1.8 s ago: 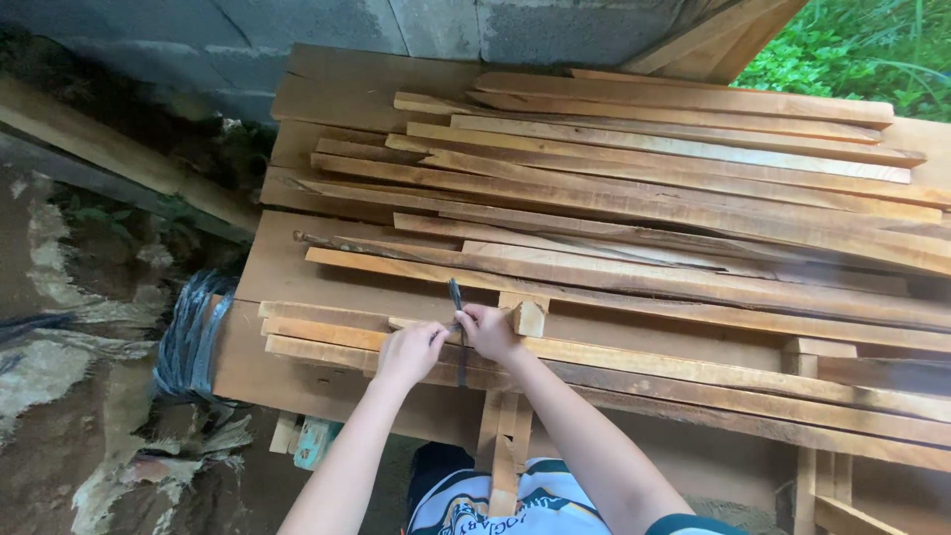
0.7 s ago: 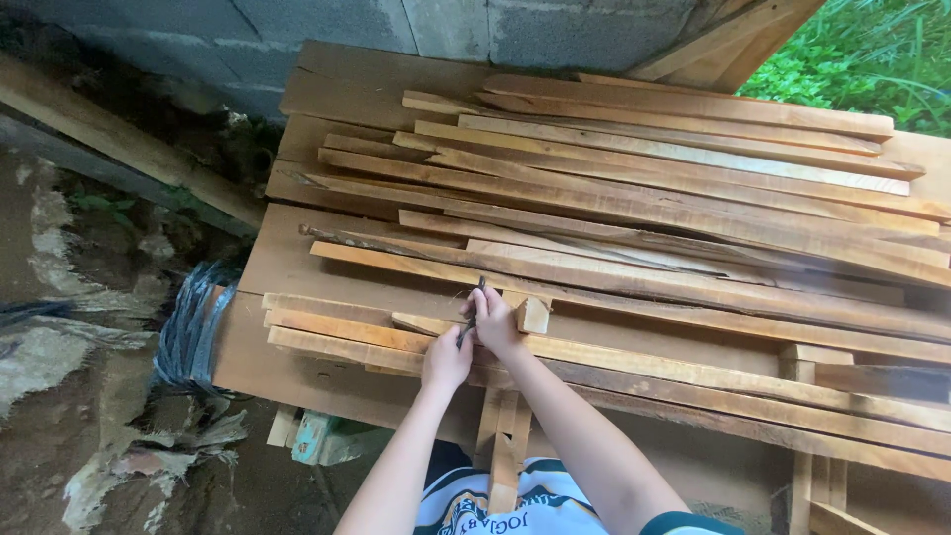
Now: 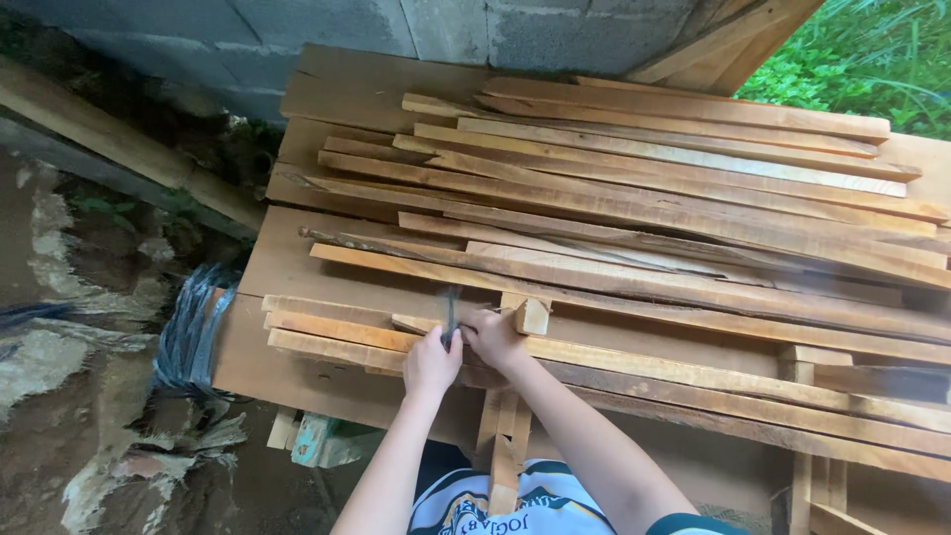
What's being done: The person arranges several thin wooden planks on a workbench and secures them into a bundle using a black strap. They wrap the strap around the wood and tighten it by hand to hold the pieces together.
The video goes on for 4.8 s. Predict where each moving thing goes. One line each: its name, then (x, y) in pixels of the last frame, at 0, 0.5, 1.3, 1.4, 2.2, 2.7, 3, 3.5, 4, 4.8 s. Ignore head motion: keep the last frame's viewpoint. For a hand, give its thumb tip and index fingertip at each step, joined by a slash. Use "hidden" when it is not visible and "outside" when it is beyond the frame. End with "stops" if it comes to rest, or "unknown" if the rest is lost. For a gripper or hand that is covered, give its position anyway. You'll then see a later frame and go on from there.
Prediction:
black plastic strap: (453, 327) (462, 300) (445, 320) (442, 321) (460, 326) stops
left hand: (459, 334)/(448, 346) (424, 363)/(432, 351) (446, 319)/(469, 322) (442, 323)/(466, 323) (469, 301)/(458, 322) (470, 296)/(454, 323) (452, 322)/(444, 337) (446, 345)/(445, 323) (456, 333)/(455, 340) (453, 331)/(460, 333)
right hand: (462, 329)/(459, 327) (471, 296)/(461, 300) (471, 332)/(456, 308) (463, 334)/(454, 327) (461, 331)/(458, 335) (460, 324)/(460, 330) (461, 321)/(463, 331) (455, 318)/(463, 331) (458, 315)/(463, 330) (455, 318)/(468, 315)

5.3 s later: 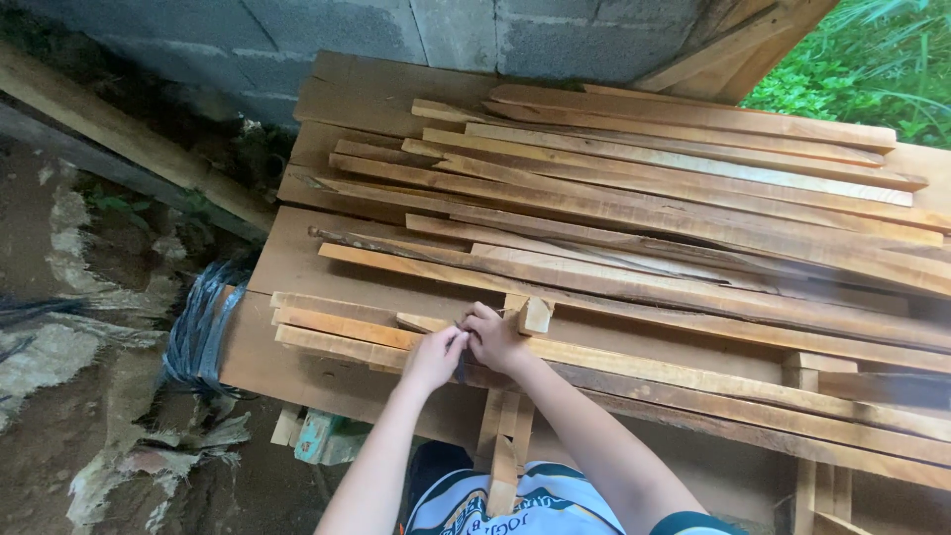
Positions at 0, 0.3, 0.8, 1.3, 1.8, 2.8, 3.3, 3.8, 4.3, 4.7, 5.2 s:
black plastic strap: (462, 345) (461, 343) (458, 342) (468, 327) (462, 330) (459, 338) (459, 334) (461, 336) (459, 319) stops
left hand: (463, 337)/(464, 349) (453, 335)/(451, 342) (453, 327)/(455, 337) (460, 336)/(463, 353) (454, 347)/(457, 367) (455, 350)/(460, 374) (456, 352)/(459, 373) (410, 321)/(418, 323) (447, 290)/(429, 277) (448, 320)/(450, 319) (450, 313)/(451, 318)
right hand: (470, 334)/(468, 336) (468, 342)/(467, 339) (463, 329)/(460, 330) (475, 303)/(475, 305) (473, 306)/(478, 314) (465, 326)/(464, 321) (462, 318)/(465, 317) (452, 316)/(464, 316) (458, 311)/(459, 324) (457, 310)/(458, 318) (465, 307)/(465, 318)

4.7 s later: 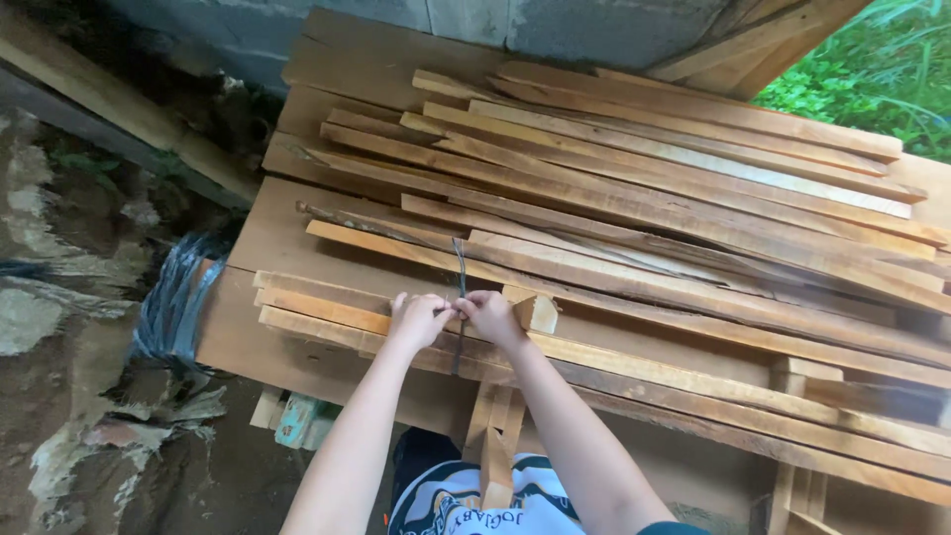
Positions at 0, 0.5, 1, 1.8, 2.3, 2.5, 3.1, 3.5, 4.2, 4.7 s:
black plastic strap: (461, 314) (462, 315) (465, 315) (461, 328) (463, 322) (465, 321) (463, 333) (460, 329) (464, 313) (464, 316)
left hand: (448, 313)/(450, 311) (452, 308)/(451, 312) (459, 312)/(459, 314) (459, 314)/(460, 312) (463, 314)/(460, 314) (464, 312)/(462, 313) (461, 314)/(458, 314) (460, 306)/(457, 304) (468, 314)/(462, 314) (454, 338)/(446, 301)
right hand: (458, 304)/(458, 312) (466, 299)/(465, 311) (469, 298)/(467, 308) (470, 313)/(466, 314) (456, 333)/(476, 327) (464, 323)/(473, 317) (477, 327)/(477, 326) (463, 345)/(473, 340) (466, 292)/(463, 297) (452, 320)/(469, 287)

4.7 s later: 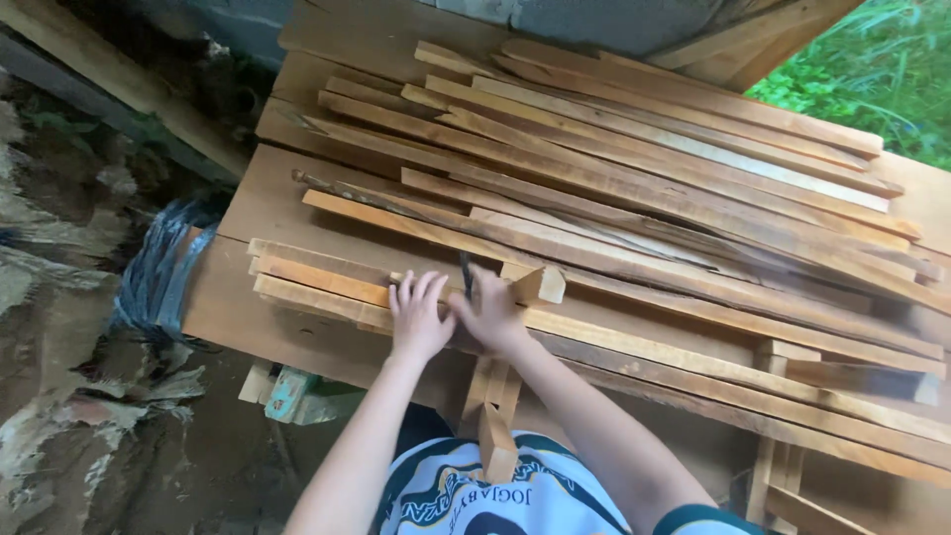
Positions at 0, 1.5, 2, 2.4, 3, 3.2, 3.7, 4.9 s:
black plastic strap: hidden (234, 257) (222, 241) (253, 211) (456, 360) (509, 388) (627, 405) (735, 369)
left hand: (451, 315)/(445, 278) (173, 295)/(172, 278) (195, 288)/(194, 276) (216, 322)/(201, 286) (287, 339)/(277, 303) (346, 350)/(338, 315) (499, 390)/(504, 368) (635, 389)/(658, 325)
right hand: (451, 297)/(469, 265) (211, 263)/(231, 273) (209, 249)/(216, 263) (259, 215)/(260, 230) (418, 297)/(412, 306) (489, 334)/(483, 336) (624, 399)/(613, 396) (743, 379)/(720, 377)

